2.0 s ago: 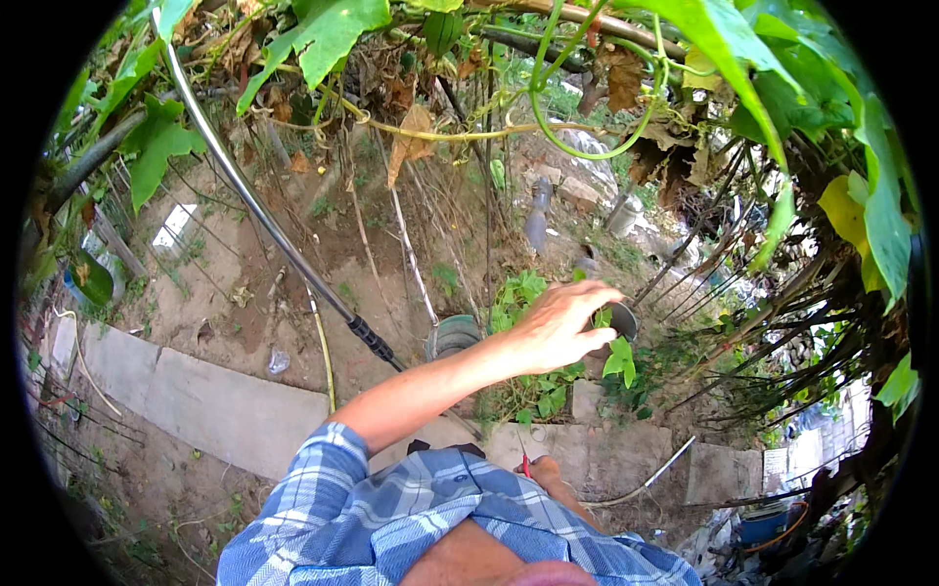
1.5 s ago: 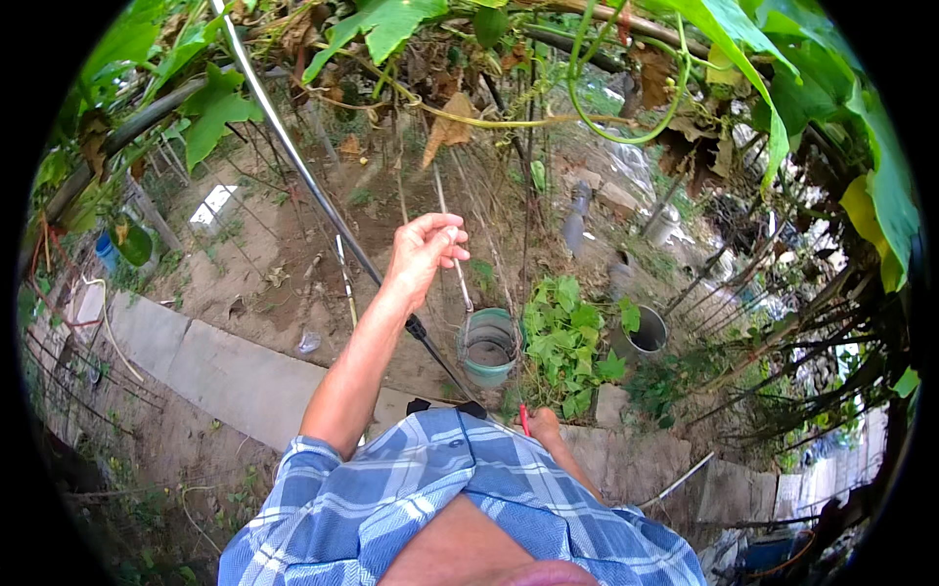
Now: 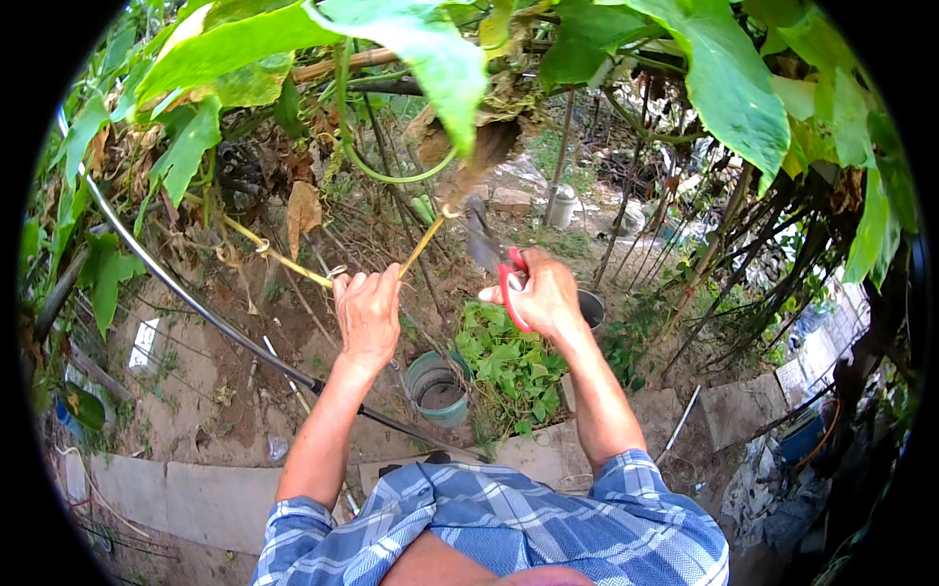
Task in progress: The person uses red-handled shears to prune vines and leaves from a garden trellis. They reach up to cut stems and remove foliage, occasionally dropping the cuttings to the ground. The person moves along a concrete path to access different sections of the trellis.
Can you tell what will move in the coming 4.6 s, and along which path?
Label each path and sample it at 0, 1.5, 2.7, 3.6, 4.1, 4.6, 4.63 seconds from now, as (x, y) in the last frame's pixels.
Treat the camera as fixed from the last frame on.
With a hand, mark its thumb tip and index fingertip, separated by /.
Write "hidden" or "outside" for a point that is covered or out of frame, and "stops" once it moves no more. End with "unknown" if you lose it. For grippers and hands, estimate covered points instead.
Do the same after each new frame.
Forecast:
red-handled shears: (503, 272) (583, 146) (568, 316) (260, 265) (316, 265) (440, 300) (438, 304)
long yellow vine stem: (359, 287) (369, 296) (288, 371) (295, 349) (323, 380) (297, 307) (295, 302)
left hand: (392, 284)/(391, 265) (400, 301)/(398, 288) (322, 379)/(320, 378) (333, 373)/(326, 375) (361, 398)/(356, 399) (304, 295)/(320, 293) (297, 291)/(313, 287)
right hand: (485, 292)/(515, 271) (559, 156)/(583, 164) (562, 314)/(583, 309) (252, 292)/(284, 256) (315, 281)/(329, 259) (424, 315)/(431, 314) (423, 314)/(428, 313)

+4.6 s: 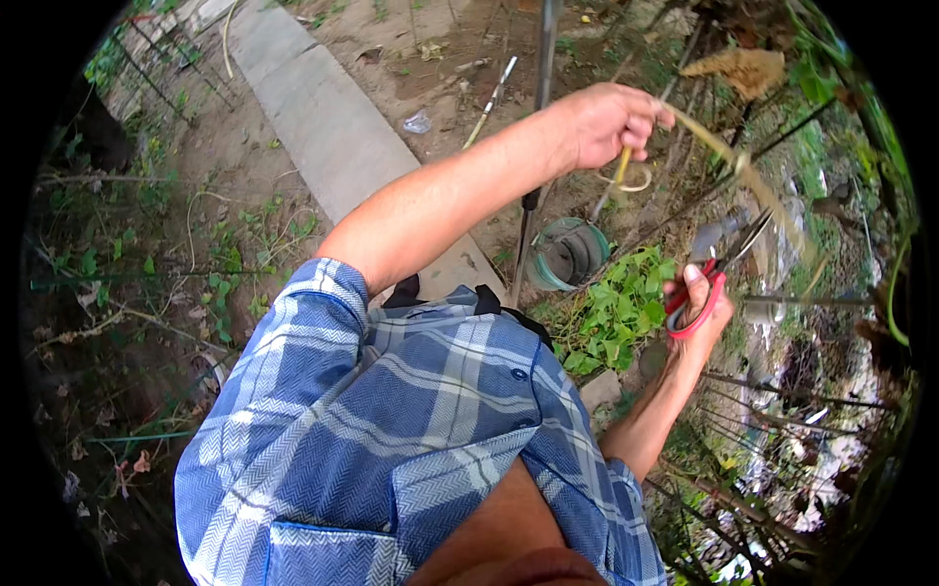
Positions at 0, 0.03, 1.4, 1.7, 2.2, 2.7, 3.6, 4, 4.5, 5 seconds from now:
red-handled shears: (710, 278) (707, 277) (607, 345) (628, 349) (684, 255) (748, 287) (623, 320) (761, 237) (785, 144) (744, 188)
long yellow vine stem: (646, 105) (650, 101) (684, 221) (644, 233) (633, 257) (698, 293) hidden hidden hidden hidden
small dried tan leaf: (739, 69) (739, 69) (739, 69) (739, 69) (739, 69) (739, 69) (739, 69) (741, 126) (711, 120) hidden
left hand: (655, 105)/(667, 126) (656, 95)/(671, 114) (671, 258)/(672, 248) (623, 270)/(619, 257) (594, 291)/(597, 279) (590, 315)/(609, 309) (742, 59)/(734, 16) (753, 92)/(752, 107) (720, 80)/(718, 97) (712, 54)/(699, 54)
right hand: (690, 265)/(689, 269) (691, 264)/(690, 265) (592, 338)/(594, 342) (616, 335)/(615, 336) (673, 247)/(667, 242) (735, 271)/(735, 272) (615, 312)/(618, 320) (742, 222)/(757, 245) (768, 132)/(783, 163) (720, 168)/(731, 194)

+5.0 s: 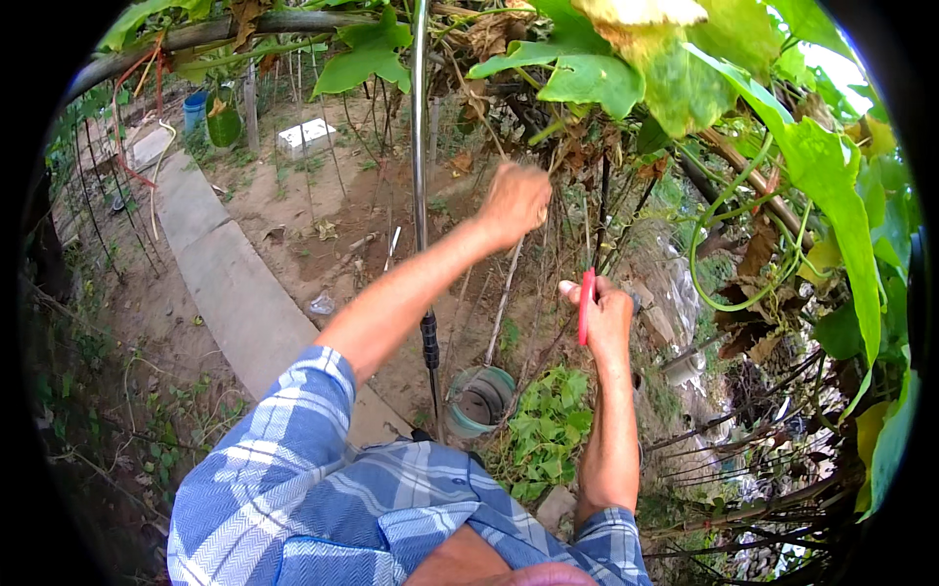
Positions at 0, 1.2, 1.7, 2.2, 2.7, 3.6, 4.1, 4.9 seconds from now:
red-handled shears: (588, 287) (501, 178) (522, 433) (496, 483) (510, 494) (550, 481) (731, 423) (738, 370)
large crumpled brown leaf: (751, 322) (751, 322) (751, 322) (751, 322) (751, 322) (755, 328) (701, 334) (672, 349)
left hand: (542, 193)/(533, 197) (485, 322)/(478, 318) (411, 366)/(411, 346) (343, 393)/(336, 394) (654, 468)/(686, 424) (748, 328)/(751, 312) (696, 328)/(703, 330) (675, 339)/(678, 342)
right hand: (564, 283)/(582, 296) (486, 187)/(518, 194) (507, 435)/(525, 442) (489, 480)/(503, 491) (500, 490)/(512, 503) (540, 475)/(544, 485) (710, 416)/(722, 427) (726, 378)/(751, 385)

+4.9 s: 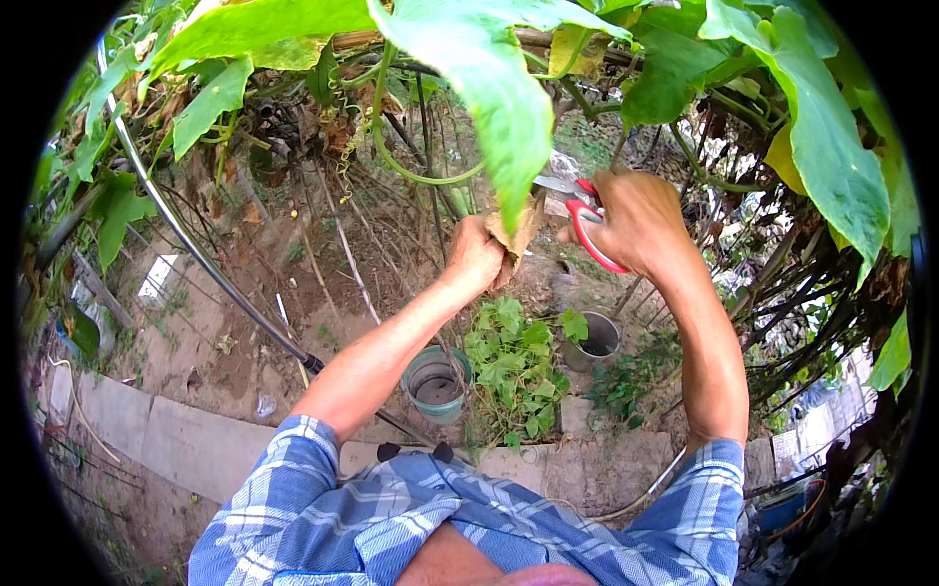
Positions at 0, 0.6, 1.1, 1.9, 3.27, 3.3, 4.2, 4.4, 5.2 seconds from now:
red-handled shears: (584, 209) (574, 380) (562, 384) (396, 213) (404, 256) (406, 263) (357, 241) (339, 248) (261, 187)
large crumpled brown leaf: (512, 237) (404, 351) (622, 263) hidden hidden hidden hidden hidden hidden
thin sprig with small buds: (346, 179) (346, 179) (346, 179) (296, 158) (228, 131) (223, 113) hidden hidden hidden
bunch of yellowing and green leaves: (271, 47) (271, 47) (271, 47) (271, 47) (271, 47) (271, 47) (265, 48) (245, 50) (199, 157)
left hand: (512, 225)/(519, 225) (399, 353)/(389, 353) (502, 301)/(506, 266) (355, 156)/(356, 151) (291, 79)/(305, 68) (297, 68)/(313, 58) (260, 3)/outside (232, 16)/(197, 15) (163, 130)/(160, 127)
right hand: (576, 226)/(612, 213) (562, 382)/(575, 387) (542, 388)/(556, 394) (358, 231)/(409, 205) (375, 260)/(393, 268) (376, 266)/(394, 273) (315, 252)/(340, 255) (299, 260)/(326, 262) (244, 175)/(251, 219)

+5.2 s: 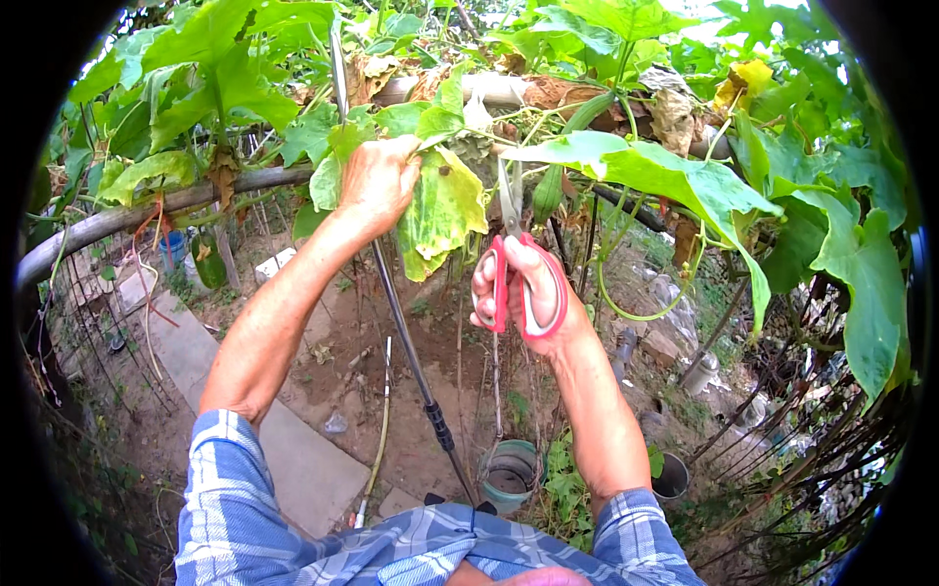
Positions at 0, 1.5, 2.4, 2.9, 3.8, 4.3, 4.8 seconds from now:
red-handled shears: (514, 256) (463, 189) (458, 138) (473, 327) (475, 312) (472, 317) (457, 283)
bunch of yellowing and green leaves: (433, 198) (393, 195) (389, 201) (365, 293) (360, 325) (346, 331) (346, 326)
left hand: (415, 159)/(411, 154) (390, 171)/(400, 166) (389, 180)/(393, 169) (377, 293)/(373, 273) (370, 330)/(366, 318) (359, 323)/(362, 314) (356, 321)/(357, 317)
right hand: (507, 242)/(491, 275) (436, 162)/(450, 197) (427, 122)/(441, 147) (444, 330)/(458, 337) (453, 329)/(485, 327) (453, 328)/(465, 335) (427, 271)/(436, 289)

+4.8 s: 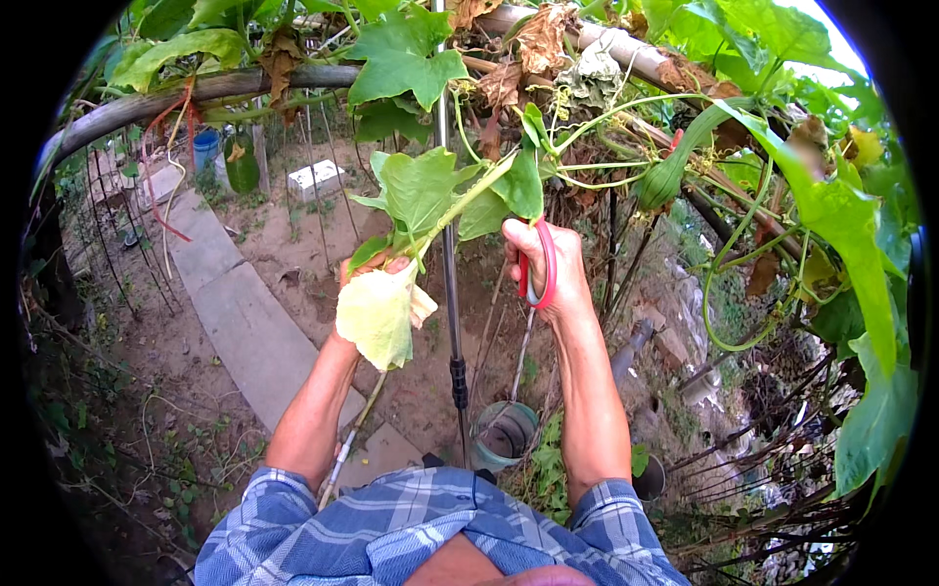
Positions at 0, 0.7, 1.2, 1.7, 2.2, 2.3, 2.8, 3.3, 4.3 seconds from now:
red-handled shears: (537, 246) (494, 268) (504, 311) (508, 253) (476, 289) (466, 334) (515, 539) (517, 559) hidden
bunch of yellowing and green leaves: (396, 267) (377, 270) (356, 264) (367, 258) (378, 248) (369, 274) (362, 451) (676, 471) hidden
left hand: (406, 260)/(406, 255) (390, 257)/(398, 258) (349, 271)/(362, 259) (350, 263)/(364, 244) (376, 250)/(386, 240) (366, 284)/(375, 278) (363, 444)/(361, 436) (635, 481)/(673, 441) (296, 553)/(290, 553)
right hand: (507, 225)/(510, 247) (462, 270)/(481, 286) (476, 314)/(496, 326) (477, 250)/(488, 261) (454, 304)/(475, 302) (449, 349)/(470, 347) (507, 533)/(518, 544) (508, 555)/(510, 570) (469, 486)/(483, 485)

